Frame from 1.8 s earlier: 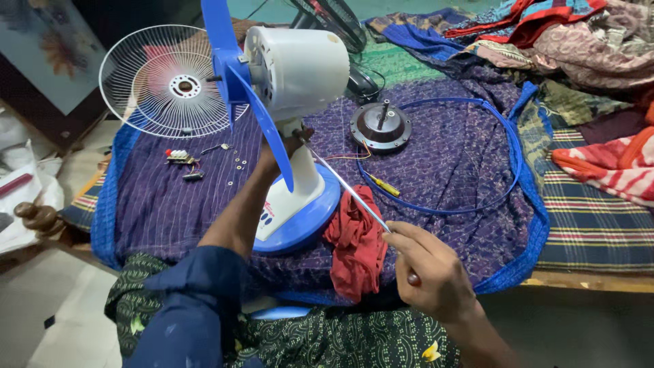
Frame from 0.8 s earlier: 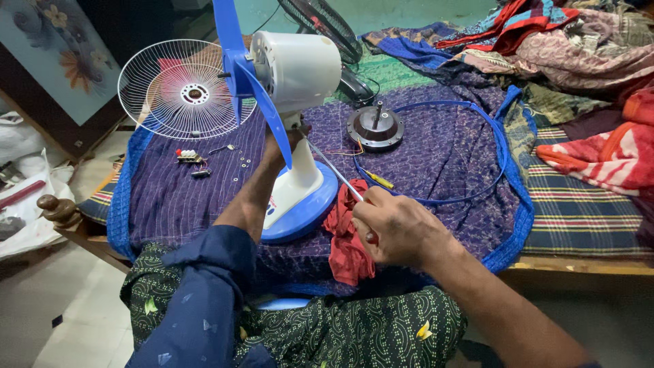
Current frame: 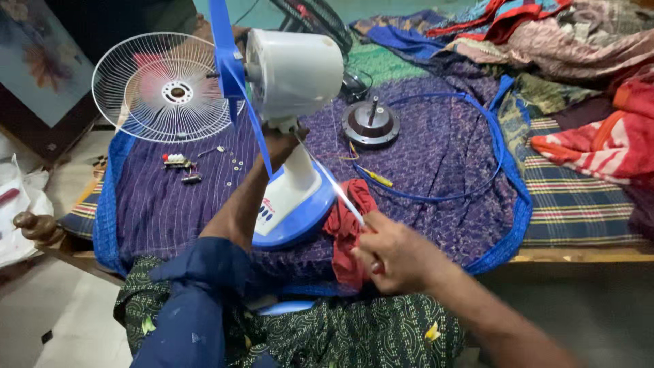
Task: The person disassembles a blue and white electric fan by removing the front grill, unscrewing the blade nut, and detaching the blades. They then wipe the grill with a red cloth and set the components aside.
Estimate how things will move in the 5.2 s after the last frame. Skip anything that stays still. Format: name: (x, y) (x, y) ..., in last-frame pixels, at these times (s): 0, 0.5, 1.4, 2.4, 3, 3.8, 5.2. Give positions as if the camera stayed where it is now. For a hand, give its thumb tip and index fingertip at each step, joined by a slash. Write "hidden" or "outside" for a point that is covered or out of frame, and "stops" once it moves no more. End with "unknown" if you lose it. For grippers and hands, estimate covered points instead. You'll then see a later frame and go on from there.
blue and white table fan: (284, 135) (281, 136) (290, 137) (292, 108) (292, 119) (265, 98) (265, 98)
red-handled screwdriver: (349, 206) (352, 208) (387, 210) (409, 174) (407, 180) (390, 167) (385, 165)
left hand: (305, 133)/(296, 124) (304, 133)/(291, 121) (309, 131)/(302, 128) (308, 97)/(303, 98) (305, 102)/(300, 112) (244, 101)/(254, 109) (222, 157)/(229, 152)
right hand: (359, 254)/(373, 259) (363, 240)/(380, 250) (424, 210)/(423, 236) (387, 184)/(390, 181) (385, 189)/(392, 183) (365, 177)/(369, 171) (339, 189)/(345, 175)

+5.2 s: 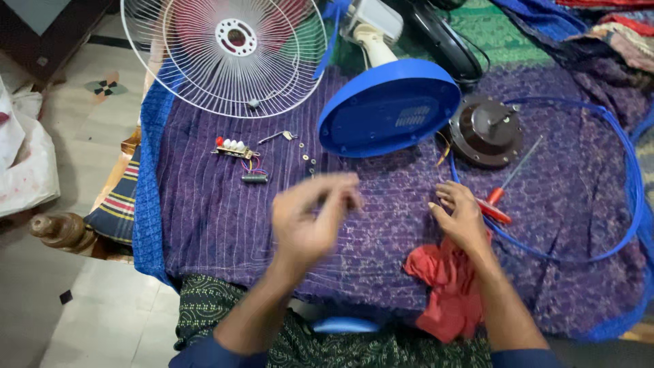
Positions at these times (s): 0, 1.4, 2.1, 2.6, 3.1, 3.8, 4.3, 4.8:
blue and white table fan: (383, 80) (383, 80) (383, 80) (383, 80) (378, 66) (381, 46) (387, 90) (387, 90)
white wire fan grill: (233, 37) (233, 37) (238, 41) (262, 13) (224, 20) (122, 19) (334, 195) (366, 230)
left hand: (340, 193)/(350, 187) (173, 92)/(150, 86) (206, 104)/(199, 94) (189, 92)/(177, 74) (143, 91)/(135, 77) (149, 144)/(137, 140) (235, 273)/(238, 252) (271, 234)/(281, 237)
right hand: (431, 203)/(439, 185) (435, 221)/(437, 213) (374, 181)/(396, 149) (360, 186)/(380, 155) (363, 127)/(403, 112) (353, 116)/(403, 94) (496, 193)/(442, 175) (500, 241)/(479, 232)

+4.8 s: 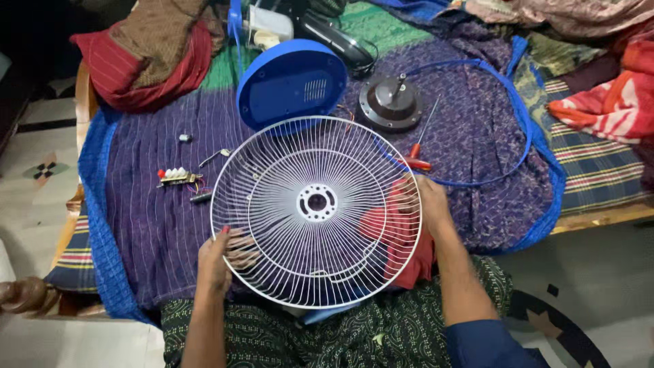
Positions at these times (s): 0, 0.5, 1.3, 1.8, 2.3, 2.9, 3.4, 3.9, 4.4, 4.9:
white wire fan grill: (317, 208) (317, 201) (342, 200) (346, 200) (348, 200) (345, 202) (345, 199) (343, 196) stops
red cloth: (403, 235) (406, 225) (331, 184) (322, 164) (328, 194) (327, 140) (324, 149) (330, 242) (299, 145) (267, 182)
left hand: (225, 229)/(238, 232) (220, 229)/(237, 225) (252, 203)/(248, 197) (248, 213)/(248, 181) (247, 210)/(247, 183) (249, 213)/(250, 184) (247, 207)/(248, 184) stops
right hand: (420, 176)/(404, 175) (422, 208)/(431, 187) (317, 207)/(313, 164) (282, 168)/(287, 147) (306, 224)/(292, 206) (329, 136)/(334, 108) (312, 166)/(306, 152) (344, 263)/(328, 251) (298, 186)/(305, 159) (285, 220)/(279, 214)

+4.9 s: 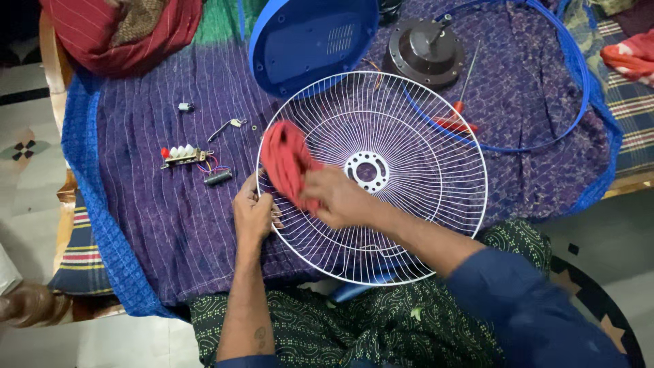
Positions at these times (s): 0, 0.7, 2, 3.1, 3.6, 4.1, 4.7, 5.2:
red cloth: (291, 164) (374, 156) (324, 212) (338, 228) (275, 183) (373, 177) (320, 224) (401, 186)
left hand: (266, 196)/(264, 167) (270, 193)/(266, 164) (268, 199)/(265, 167) (267, 180)/(263, 163) (260, 181)/(258, 162) (265, 181)/(263, 163) (268, 183)/(265, 166) (271, 191)/(263, 168)
right hand: (316, 207)/(309, 201) (338, 168)/(333, 139) (332, 246)/(316, 239) (340, 211)/(318, 198) (287, 193)/(267, 171) (379, 165)/(357, 155) (345, 249)/(339, 243) (411, 200)/(406, 184)

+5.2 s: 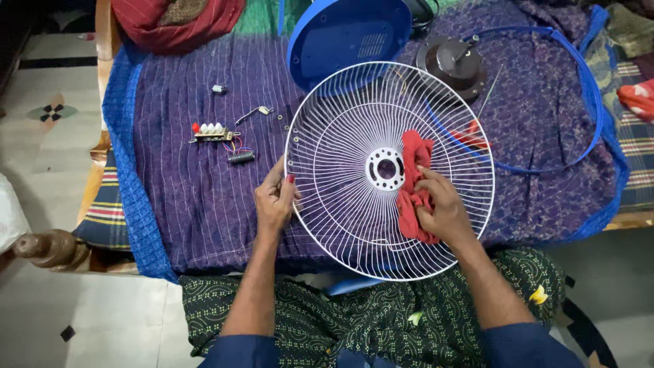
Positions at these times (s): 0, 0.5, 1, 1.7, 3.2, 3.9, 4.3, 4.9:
red cloth: (415, 189) (423, 187) (418, 180) (412, 173) stops
push-button switch with capacitor: (213, 134) (213, 134) (213, 134) (213, 134) (213, 134) (213, 134) (189, 113) (166, 127)
metal link arm: (254, 112) (254, 112) (254, 112) (254, 112) (254, 112) (254, 112) (211, 91) (184, 102)
small grey cylindrical part: (219, 89) (219, 89) (219, 89) (219, 89) (219, 89) (219, 89) (219, 84) (198, 87)
small metal washers: (291, 131) (291, 131) (286, 124) (274, 109) (228, 59) stops
left hand: (291, 177)/(286, 154) (338, 183)/(340, 156) (319, 144)/(313, 121) (258, 114)/(260, 112) (294, 130)/(284, 106) (286, 135)/(273, 113) (267, 104)/(232, 88) (266, 120)/(252, 97)
right hand: (423, 204)/(420, 188) (428, 198)/(431, 184) (419, 178)/(421, 167) (415, 162)/(419, 159) stops

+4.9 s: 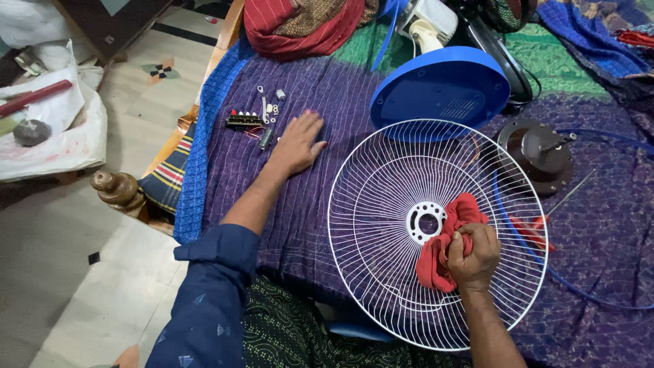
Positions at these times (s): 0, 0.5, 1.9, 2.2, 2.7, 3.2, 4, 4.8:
white wire fan grill: (431, 228) (430, 228) (421, 239) (422, 238) (419, 240) (423, 237) (413, 229) (421, 229)
red cloth: (448, 243) (448, 243) (379, 298) (372, 243) (408, 295) (419, 295) stops
left hand: (322, 142)/(317, 117) (307, 134)/(304, 113) (329, 198)/(332, 173) (331, 196)/(332, 174) (326, 194)/(334, 171) (330, 202)/(333, 178) (350, 217)/(353, 197) (354, 216)/(359, 207)
right hand: (457, 234)/(461, 230) (455, 233)/(460, 230) (382, 277)/(386, 268) (370, 223)/(375, 197) (417, 259)/(429, 255) (385, 230)/(391, 214) (383, 229)/(382, 209) (394, 237)/(393, 222)

